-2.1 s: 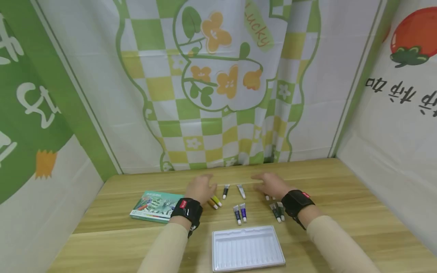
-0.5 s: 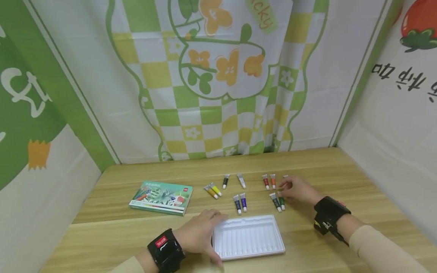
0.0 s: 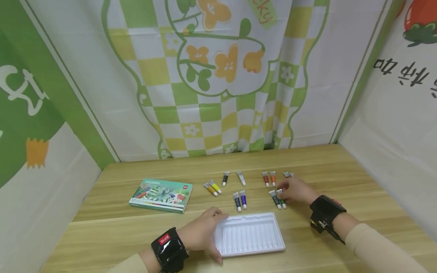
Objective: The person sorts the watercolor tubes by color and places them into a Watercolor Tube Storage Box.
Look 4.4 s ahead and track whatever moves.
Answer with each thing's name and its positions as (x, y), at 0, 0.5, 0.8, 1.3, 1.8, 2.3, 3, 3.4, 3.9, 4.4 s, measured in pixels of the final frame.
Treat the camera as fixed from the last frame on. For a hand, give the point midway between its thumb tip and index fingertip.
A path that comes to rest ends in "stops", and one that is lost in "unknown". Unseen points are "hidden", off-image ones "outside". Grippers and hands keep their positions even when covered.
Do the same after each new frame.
green watercolor tube: (282, 199) (282, 198) (276, 198) (242, 218) (225, 232) (223, 236) stops
right hand: (271, 194) (272, 192) (265, 190) (233, 208) (218, 222) (215, 227) (215, 234) (216, 239) (218, 238) (234, 223)

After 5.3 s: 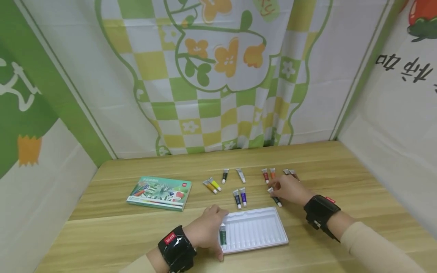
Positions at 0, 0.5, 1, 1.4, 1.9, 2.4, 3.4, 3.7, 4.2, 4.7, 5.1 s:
dark green watercolor tube: (275, 197) (275, 198) (276, 198) (276, 197) (259, 211) (238, 228) (228, 234) (228, 235) stops
right hand: (262, 189) (261, 193) (263, 192) (263, 189) (247, 202) (229, 215) (221, 225) (221, 226) (222, 232) (221, 238) (222, 238)

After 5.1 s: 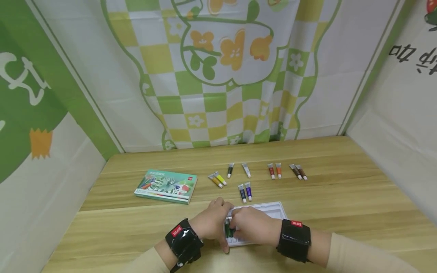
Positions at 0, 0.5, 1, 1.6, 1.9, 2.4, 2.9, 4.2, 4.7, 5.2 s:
violet-blue watercolor tube: (249, 191) (249, 191) (249, 191) (249, 191) (249, 191) (249, 192) (250, 193) (249, 207) (240, 223) (238, 228)
right hand: (227, 232) (231, 229) (240, 221) (244, 194) (239, 184) (238, 187) (240, 186) (240, 199) (230, 213) (229, 221)

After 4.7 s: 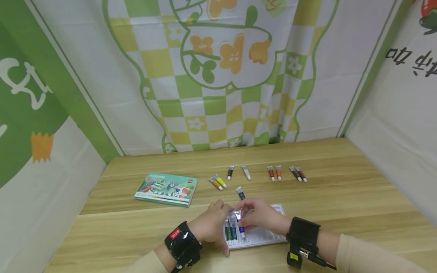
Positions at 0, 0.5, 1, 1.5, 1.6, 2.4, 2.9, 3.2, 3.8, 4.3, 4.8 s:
right hand: (230, 215) (229, 223) (230, 226) (232, 231) (231, 231) (232, 232) (236, 227) (238, 210) (235, 190) stops

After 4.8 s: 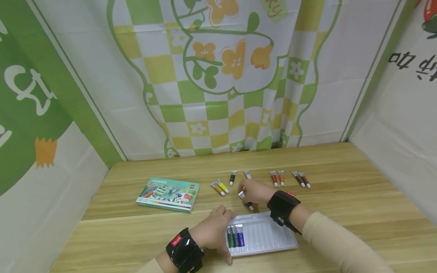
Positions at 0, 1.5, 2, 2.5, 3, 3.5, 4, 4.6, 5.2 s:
navy blue watercolor tube: (246, 201) (248, 217) (246, 227) (246, 235) stops
right hand: (235, 197) (238, 208) (236, 215) (237, 225) (238, 228) (238, 233) (239, 234) (238, 231) (247, 195)

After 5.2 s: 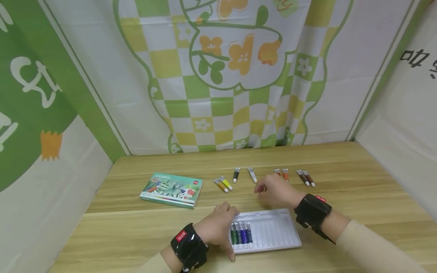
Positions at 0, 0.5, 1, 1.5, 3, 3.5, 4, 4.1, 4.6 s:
white watercolor tube: (253, 175) (253, 175) (253, 175) (253, 176) (254, 229) (255, 231) (255, 232) stops
right hand: (251, 193) (247, 172) (244, 170) (241, 171) (243, 218) (245, 224) (246, 227) stops

